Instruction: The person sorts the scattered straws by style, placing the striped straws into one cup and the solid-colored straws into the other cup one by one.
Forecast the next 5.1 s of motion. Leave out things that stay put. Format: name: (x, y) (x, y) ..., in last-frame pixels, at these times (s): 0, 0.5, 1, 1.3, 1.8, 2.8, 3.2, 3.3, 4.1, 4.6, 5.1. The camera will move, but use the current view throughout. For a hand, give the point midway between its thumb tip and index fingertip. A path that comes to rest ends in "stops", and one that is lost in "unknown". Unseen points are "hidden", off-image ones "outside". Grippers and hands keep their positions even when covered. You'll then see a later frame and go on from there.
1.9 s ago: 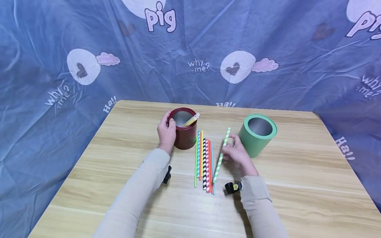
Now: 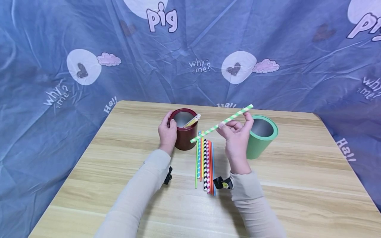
green and white striped straw: (221, 124) (221, 118) (215, 118) (208, 119) (199, 121) (186, 123) stops
solid blue straw: (214, 169) (214, 169) (214, 169) (214, 169) (214, 169) (214, 169) (214, 169) (214, 169) (220, 170) (227, 165) (234, 163)
solid red-orange straw: (212, 168) (212, 168) (212, 168) (212, 168) (212, 168) (212, 168) (212, 168) (212, 168) (217, 165) (224, 165) (232, 163)
right hand: (236, 117) (234, 114) (225, 114) (218, 117) (212, 119) (215, 137) (212, 150) (212, 152) stops

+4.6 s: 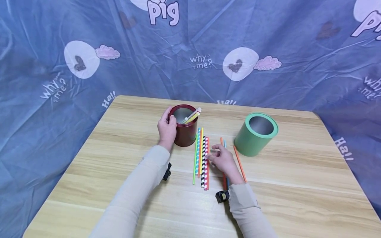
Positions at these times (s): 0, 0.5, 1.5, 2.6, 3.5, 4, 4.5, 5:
pink and white striped straw: (206, 164) (206, 164) (206, 164) (206, 164) (207, 163) (206, 162) (208, 160) (209, 156)
solid blue straw: (227, 163) (235, 161) stops
solid red-orange straw: (223, 163) (232, 159) stops
solid orange straw: (208, 164) (208, 164) (207, 164) (211, 161) (219, 163) stops
right hand: (213, 153) (212, 152) (212, 150) (208, 155) (208, 153) (209, 151) (211, 149) (216, 144)

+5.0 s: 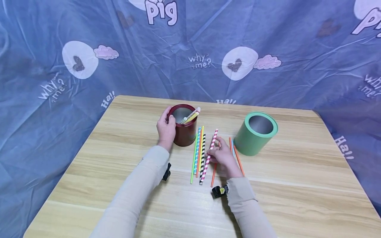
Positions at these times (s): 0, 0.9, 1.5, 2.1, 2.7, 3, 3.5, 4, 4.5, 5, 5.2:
pink and white striped straw: (209, 157) (214, 132) (222, 110) (216, 102) (203, 107) (201, 109) (191, 118) stops
right hand: (216, 144) (224, 122) (237, 102) (225, 97) (209, 105) (208, 106) (209, 108) (213, 128) (207, 150) stops

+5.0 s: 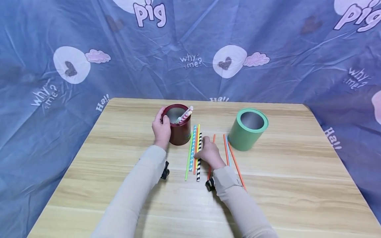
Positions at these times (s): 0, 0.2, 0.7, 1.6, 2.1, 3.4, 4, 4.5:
black and white striped straw: (199, 157) (198, 157) (199, 157) (201, 145) (202, 135) (217, 107) (209, 101) (198, 104)
right hand: (202, 149) (202, 149) (203, 148) (208, 139) (211, 128) (227, 104) (214, 100) (202, 104)

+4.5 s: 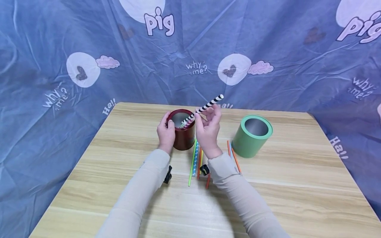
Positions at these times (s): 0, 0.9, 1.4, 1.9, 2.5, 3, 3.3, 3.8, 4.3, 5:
black and white striped straw: (203, 108) (189, 119) stops
solid orange straw: (209, 180) (209, 180) (209, 180) (209, 180) (209, 180) (209, 180) (209, 180) (209, 180) (211, 161) (211, 162)
solid yellow straw: (201, 157) (201, 157) (201, 157) (201, 157) (201, 157) (201, 157) (201, 157) (206, 150) (208, 150) (209, 154)
right hand: (207, 108) (204, 112) (207, 113) (211, 121) (205, 132) (200, 142) (198, 145) (197, 146) (200, 145) (202, 143)

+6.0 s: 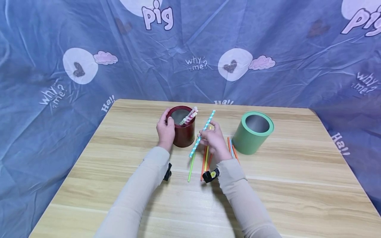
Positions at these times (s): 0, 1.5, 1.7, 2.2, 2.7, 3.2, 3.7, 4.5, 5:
blue and white patterned straw: (202, 134) (211, 114) (212, 112) (216, 107) (205, 112) (199, 115) (191, 120) (182, 121) (182, 121)
left hand: (172, 113) (173, 112) (173, 113) (172, 113) (173, 113) (172, 112) (173, 112) (172, 111) (161, 112)
right hand: (209, 128) (219, 109) (221, 107) (221, 105) (209, 110) (202, 112) (199, 115) (213, 119) (236, 121)

